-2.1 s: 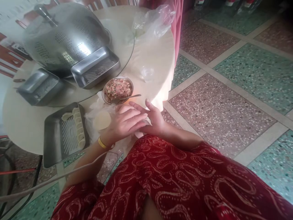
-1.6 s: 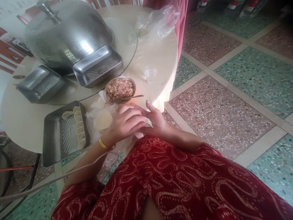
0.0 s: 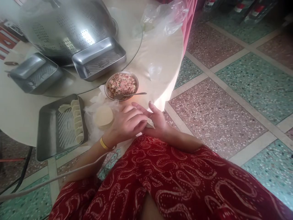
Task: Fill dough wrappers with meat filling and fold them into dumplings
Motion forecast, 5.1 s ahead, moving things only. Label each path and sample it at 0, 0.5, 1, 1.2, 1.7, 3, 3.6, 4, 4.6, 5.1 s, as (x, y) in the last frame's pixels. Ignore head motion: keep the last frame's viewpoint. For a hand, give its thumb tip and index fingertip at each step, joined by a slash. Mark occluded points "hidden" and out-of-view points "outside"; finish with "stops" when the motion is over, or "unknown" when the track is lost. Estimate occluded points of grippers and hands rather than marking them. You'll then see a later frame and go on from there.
folded dumpling: (150, 124) (150, 123) (147, 126) (147, 126) (145, 126) stops
left hand: (146, 120)/(146, 121) (147, 124)/(148, 119) (141, 125)/(142, 126) (142, 125)/(142, 124) (140, 127)/(137, 125) (142, 126)/(138, 122) (133, 128)/(134, 128) (135, 128)/(135, 129) (136, 126)/(137, 128) (136, 126)/(136, 126)

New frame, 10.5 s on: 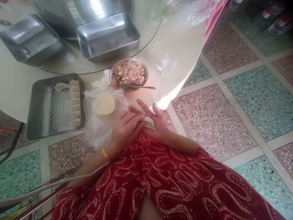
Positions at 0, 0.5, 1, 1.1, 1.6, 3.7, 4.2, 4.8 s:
folded dumpling: (149, 123) (148, 126) (146, 129) (139, 127) (41, 96) (62, 96) (60, 94) (61, 92)
left hand: (144, 122)/(145, 118) (149, 130)/(154, 119) (141, 132)/(147, 126) (134, 132)/(139, 126) (39, 99)/(43, 94) (62, 98)/(62, 93) (62, 96)/(60, 93) (78, 101)/(82, 100)

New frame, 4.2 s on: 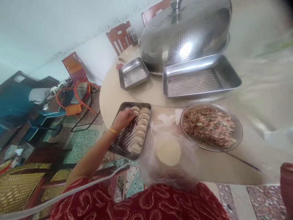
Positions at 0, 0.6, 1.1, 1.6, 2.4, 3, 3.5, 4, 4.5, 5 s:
round dough wrapper: (168, 150) (168, 150) (174, 147) (172, 145) (169, 139) (212, 201) (228, 200) (238, 195) (206, 204) (218, 215)
left hand: (134, 115)/(134, 112) (155, 144)/(156, 140) (172, 159)/(170, 156) (170, 149)/(168, 150) (156, 136)/(186, 136) (181, 152)/(231, 167) (185, 164)/(265, 193) (189, 155)/(222, 154) (179, 161)/(222, 167) (203, 167)/(249, 195)

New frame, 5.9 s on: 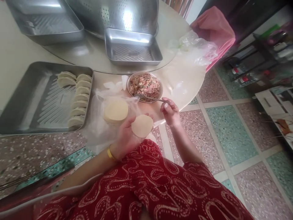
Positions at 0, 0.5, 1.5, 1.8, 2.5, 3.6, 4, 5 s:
round dough wrapper: (142, 125) (144, 123) (144, 123) (144, 117) stops
metal spoon: (152, 99) (151, 95) (161, 99) (161, 94) (169, 113) (176, 119) (169, 123) (167, 116)
left hand: (138, 115)/(148, 113) (141, 115)/(150, 111) (141, 115)/(149, 112) (137, 107)/(147, 107) (134, 105)/(148, 102) (129, 104)/(145, 99) (133, 106)/(147, 101) (136, 103)/(148, 101)
right hand: (164, 103)/(159, 97) (156, 107)/(151, 103) (164, 99)/(159, 102) (169, 88)/(164, 93) (177, 113)/(171, 113) (191, 127)/(187, 122) (181, 128)/(176, 125) (184, 114)/(177, 116)

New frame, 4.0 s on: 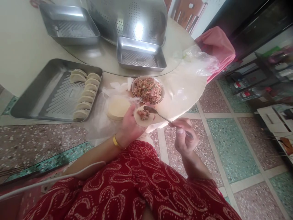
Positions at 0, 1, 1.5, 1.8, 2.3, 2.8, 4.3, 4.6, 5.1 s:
metal spoon: (166, 119) (164, 116) (170, 114) (165, 111) (164, 119) (165, 120) (161, 122) (159, 121) (159, 113)
left hand: (136, 105)/(149, 102) (138, 103)/(150, 102) (138, 104)/(151, 103) (138, 103)/(154, 106) (137, 103)/(153, 107) (136, 102)/(151, 104) (136, 102)/(151, 104) (135, 102)/(150, 104) (133, 101)/(148, 102)
right hand: (178, 129)/(173, 124) (182, 117)/(176, 119) (184, 118)/(183, 117) (177, 119)/(173, 116) (177, 124)/(170, 126) (188, 127)/(184, 124) (173, 130)/(165, 128) (174, 128)/(163, 130) (174, 125)/(171, 123)

